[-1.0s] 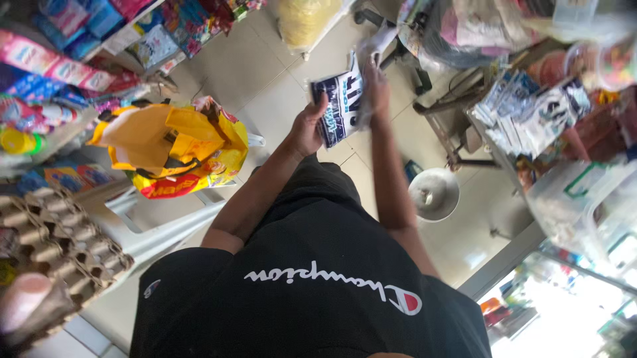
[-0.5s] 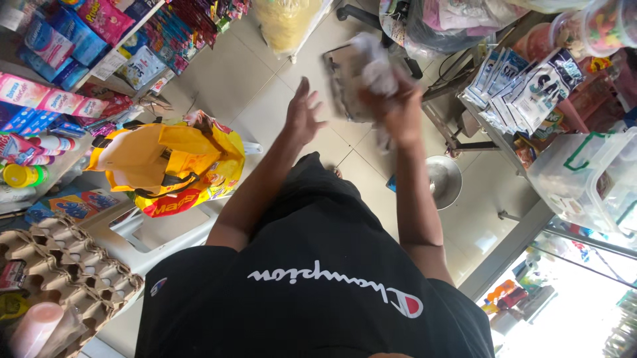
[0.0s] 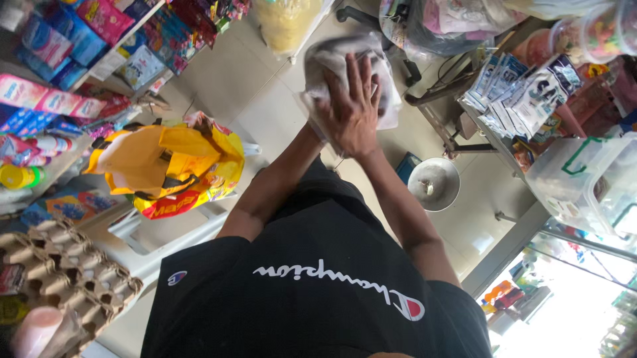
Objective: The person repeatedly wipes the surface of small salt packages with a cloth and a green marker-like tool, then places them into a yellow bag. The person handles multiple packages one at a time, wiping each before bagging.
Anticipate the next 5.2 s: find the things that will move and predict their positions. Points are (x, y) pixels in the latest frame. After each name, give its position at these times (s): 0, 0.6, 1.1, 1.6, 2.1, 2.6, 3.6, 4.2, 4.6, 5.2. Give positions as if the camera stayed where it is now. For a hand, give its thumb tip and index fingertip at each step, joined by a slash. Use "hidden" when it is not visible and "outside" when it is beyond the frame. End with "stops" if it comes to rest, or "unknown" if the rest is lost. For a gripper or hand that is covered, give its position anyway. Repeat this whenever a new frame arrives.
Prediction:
white and navy salt packet: (343, 92) (346, 102) (360, 100) (378, 107) (418, 109) (440, 129) (492, 79) (514, 180) stops
grey wiping cloth: (350, 66) (394, 44) (405, 55) (430, 119) (447, 118) (486, 90) (491, 126) (405, 127) (347, 135) (319, 140)
left hand: (319, 72)/(356, 59) (329, 74)/(364, 68) (343, 70)/(381, 69) (366, 77)/(397, 88) (408, 80)/(449, 97) (451, 101)/(479, 119) (479, 61)/(476, 44) (280, 103)/(273, 101) unknown
right hand: (341, 92)/(350, 78) (382, 57)/(385, 39) (421, 58)/(419, 51) (418, 110)/(426, 109) (448, 89)/(458, 83) (461, 110)/(474, 95) (493, 109)/(511, 104) (401, 121)/(428, 94) (341, 133)/(354, 107) (307, 140)/(324, 118)

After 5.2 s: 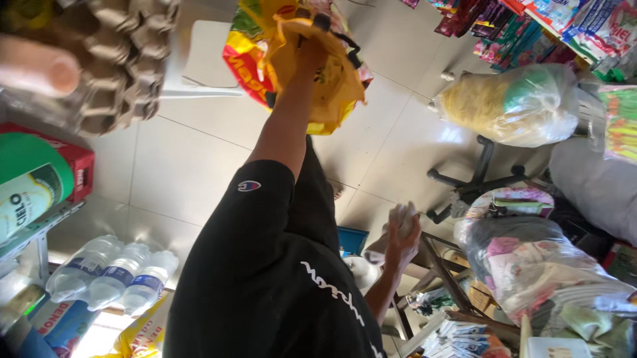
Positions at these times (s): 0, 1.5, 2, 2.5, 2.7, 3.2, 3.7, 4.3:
white and navy salt packet: hidden (336, 118) (416, 209) (465, 253) (476, 265) (486, 260) (482, 253) (471, 234)
grey wiping cloth: (398, 227) (396, 220) (400, 248) (424, 278) (467, 284) (476, 300) (467, 285) (531, 290)
left hand: (326, 61)/(318, 57) (324, 127)/(315, 113) (415, 189)/(418, 179) (468, 253)/(484, 244) (481, 286)/(505, 279) (502, 247)/(505, 241) (494, 236)/(489, 232) (500, 194)/(514, 231)
right hand: (394, 220)/(416, 215) (399, 213)/(416, 201) (418, 229)/(417, 210) (448, 267)/(454, 253) (470, 281)/(483, 270) (486, 270)/(494, 266) (480, 259)/(486, 243) (512, 267)/(536, 261)

